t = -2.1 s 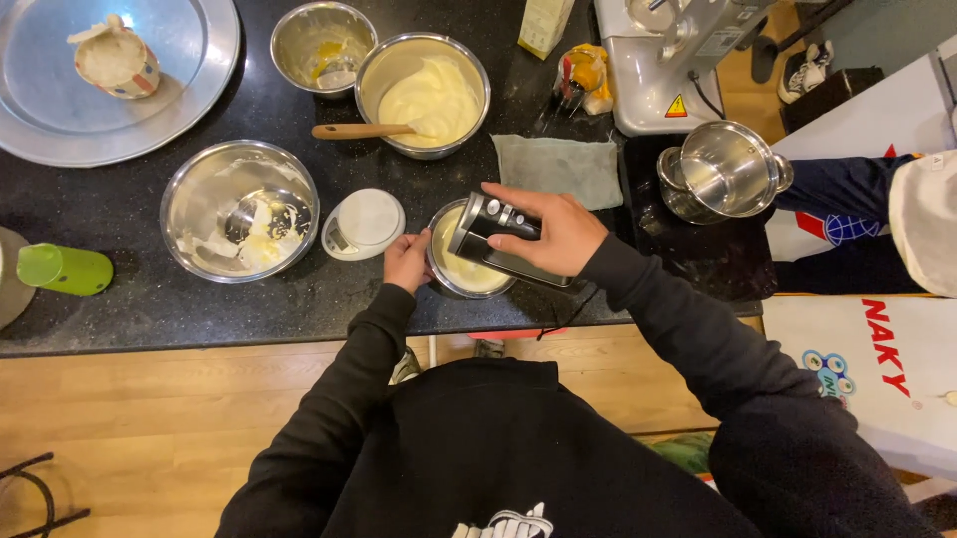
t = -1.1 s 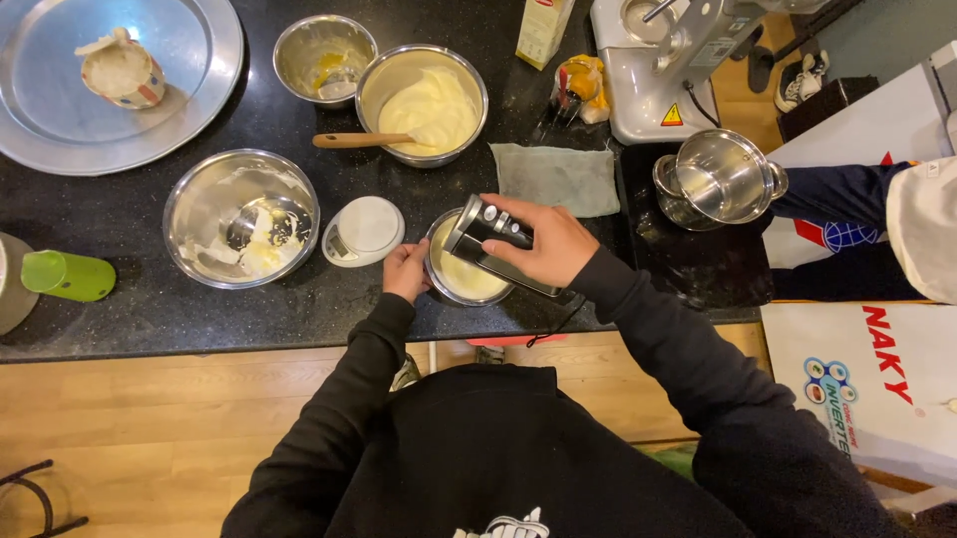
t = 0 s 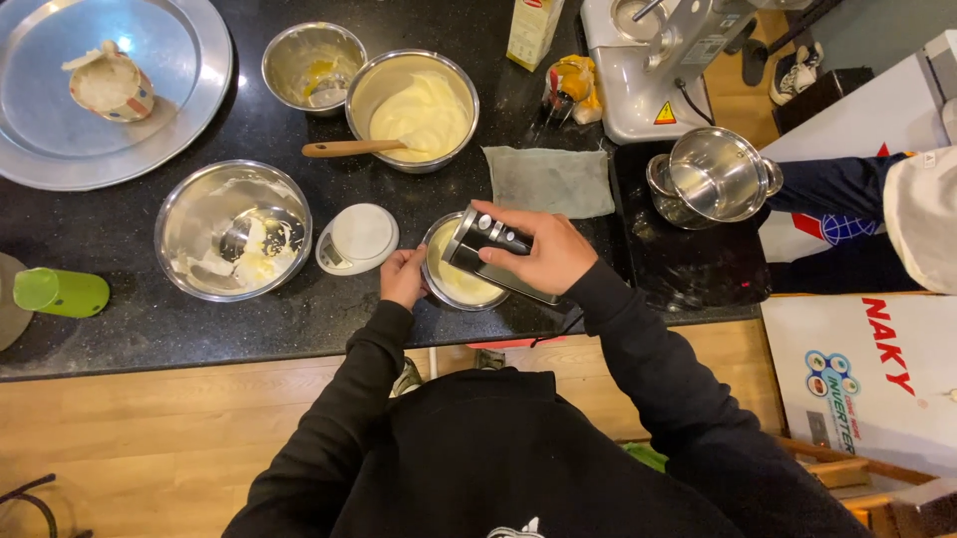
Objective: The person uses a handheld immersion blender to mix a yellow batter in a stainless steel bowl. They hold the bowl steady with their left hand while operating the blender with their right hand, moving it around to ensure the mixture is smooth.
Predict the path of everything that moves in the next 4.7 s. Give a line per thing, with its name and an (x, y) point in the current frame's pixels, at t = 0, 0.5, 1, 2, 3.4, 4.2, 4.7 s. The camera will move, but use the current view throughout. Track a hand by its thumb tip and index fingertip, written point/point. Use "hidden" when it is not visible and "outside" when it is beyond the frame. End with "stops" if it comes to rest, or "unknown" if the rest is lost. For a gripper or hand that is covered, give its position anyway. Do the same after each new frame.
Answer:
right hand: (480, 252)/(474, 202) (482, 257)/(475, 205) (489, 245)/(481, 194) (481, 245)/(474, 196) stops

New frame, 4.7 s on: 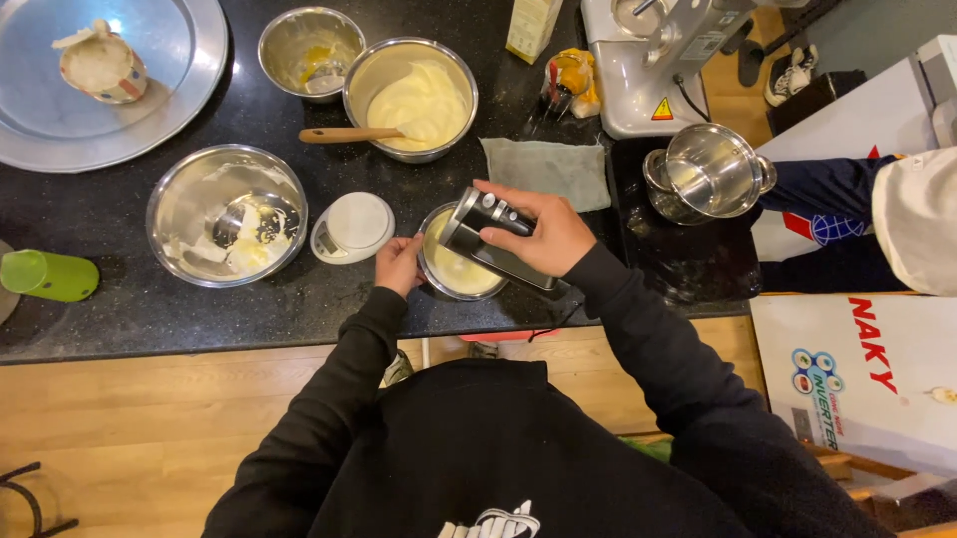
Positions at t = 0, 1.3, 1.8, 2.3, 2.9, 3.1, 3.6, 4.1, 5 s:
right hand: (480, 229)/(474, 177) (474, 240)/(461, 190) (472, 237)/(461, 185) (466, 238)/(458, 184) (459, 241)/(450, 186) (465, 227)/(460, 173) (465, 225)/(462, 171) (469, 235)/(458, 186) (465, 234)/(456, 185)

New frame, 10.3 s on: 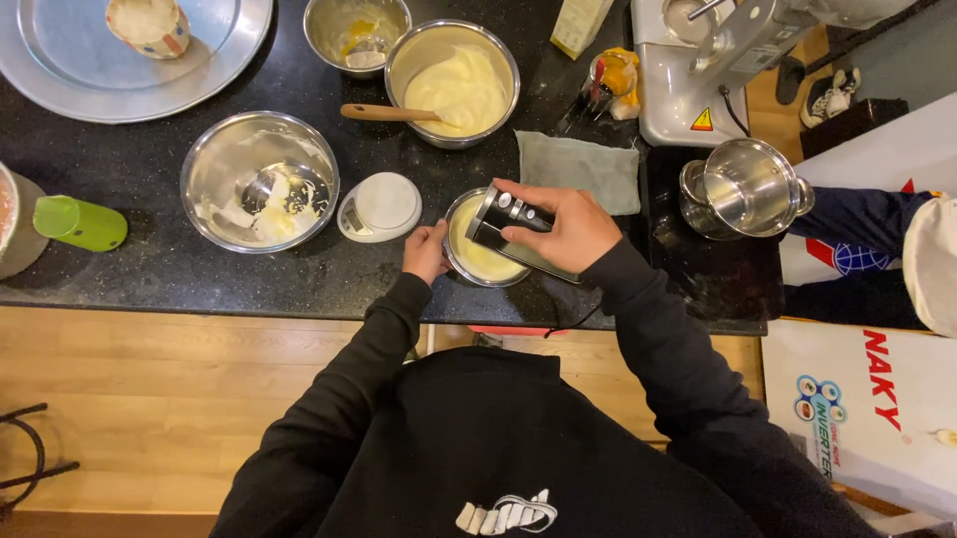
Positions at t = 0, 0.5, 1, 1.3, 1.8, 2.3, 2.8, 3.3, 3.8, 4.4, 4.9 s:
left hand: (444, 221)/(446, 239) (439, 228)/(448, 246) (435, 222)/(449, 243) (443, 204)/(454, 230) (445, 202)/(455, 226) (450, 198)/(456, 222) (436, 236)/(459, 263) (450, 199)/(457, 227) (444, 202)/(451, 231) (438, 216)/(447, 241) (437, 229)/(450, 251)

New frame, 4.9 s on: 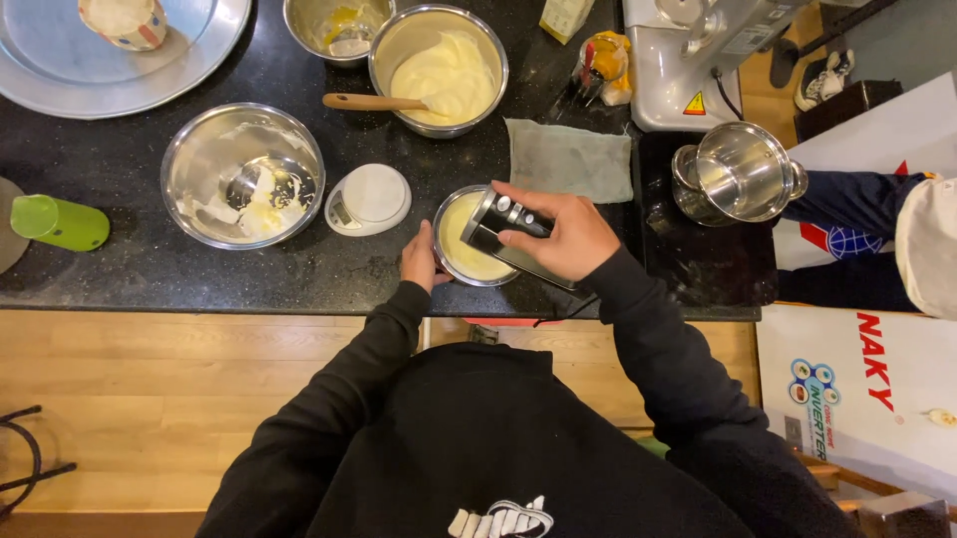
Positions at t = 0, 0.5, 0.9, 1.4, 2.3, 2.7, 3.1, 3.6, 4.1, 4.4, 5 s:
black and silver hand mixer: (514, 235) (500, 221) (509, 226) (509, 219) (511, 237) (504, 237) (505, 240) (500, 230) (498, 220) (510, 248) (502, 228)
left hand: (424, 220)/(438, 242) (430, 189)/(446, 219) (430, 188)/(443, 220) (423, 192)/(439, 222) (419, 227)/(445, 256) (430, 190)/(442, 220) (419, 199)/(439, 228) (418, 204)/(439, 232) (418, 200)/(441, 227) stops
right hand: (500, 235)/(492, 183) (486, 220)/(479, 165) (493, 222)/(487, 168) (495, 224)/(493, 167) (495, 236)/(487, 184) (490, 234)/(480, 183) (491, 242)/(482, 186) (489, 224)/(482, 171) (506, 227)/(509, 183) (513, 250)/(519, 208) (504, 224)/(515, 190)

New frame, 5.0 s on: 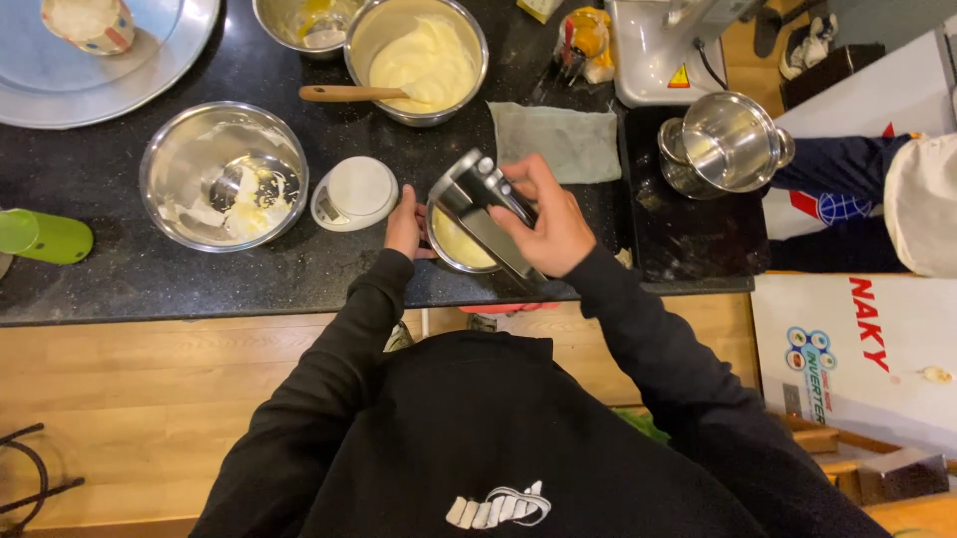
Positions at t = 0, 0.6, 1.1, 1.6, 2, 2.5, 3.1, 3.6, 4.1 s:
black and silver hand mixer: (489, 214) (496, 194) (504, 204) (509, 219) (506, 212) (510, 212) (516, 220) (524, 219) (449, 214)
large steel bowl with cream residue: (224, 176) (224, 176) (224, 176) (224, 176) (224, 176) (224, 176) (220, 174) (223, 208) (270, 204)
left hand: (407, 188)/(431, 214) (408, 188)/(432, 214) (404, 188)/(431, 216) (406, 189)/(431, 215) (408, 188)/(431, 213) (401, 193)/(424, 212) (247, 231)/(252, 251) (246, 269)/(237, 290) (293, 286)/(280, 300)
right hand: (491, 210)/(499, 174) (497, 194)/(503, 154) (508, 206)/(513, 169) (509, 223)/(515, 186) (508, 212)/(512, 186) (517, 211)/(519, 194) (528, 214)/(535, 188) (569, 193)/(577, 195) (522, 189)/(525, 207)

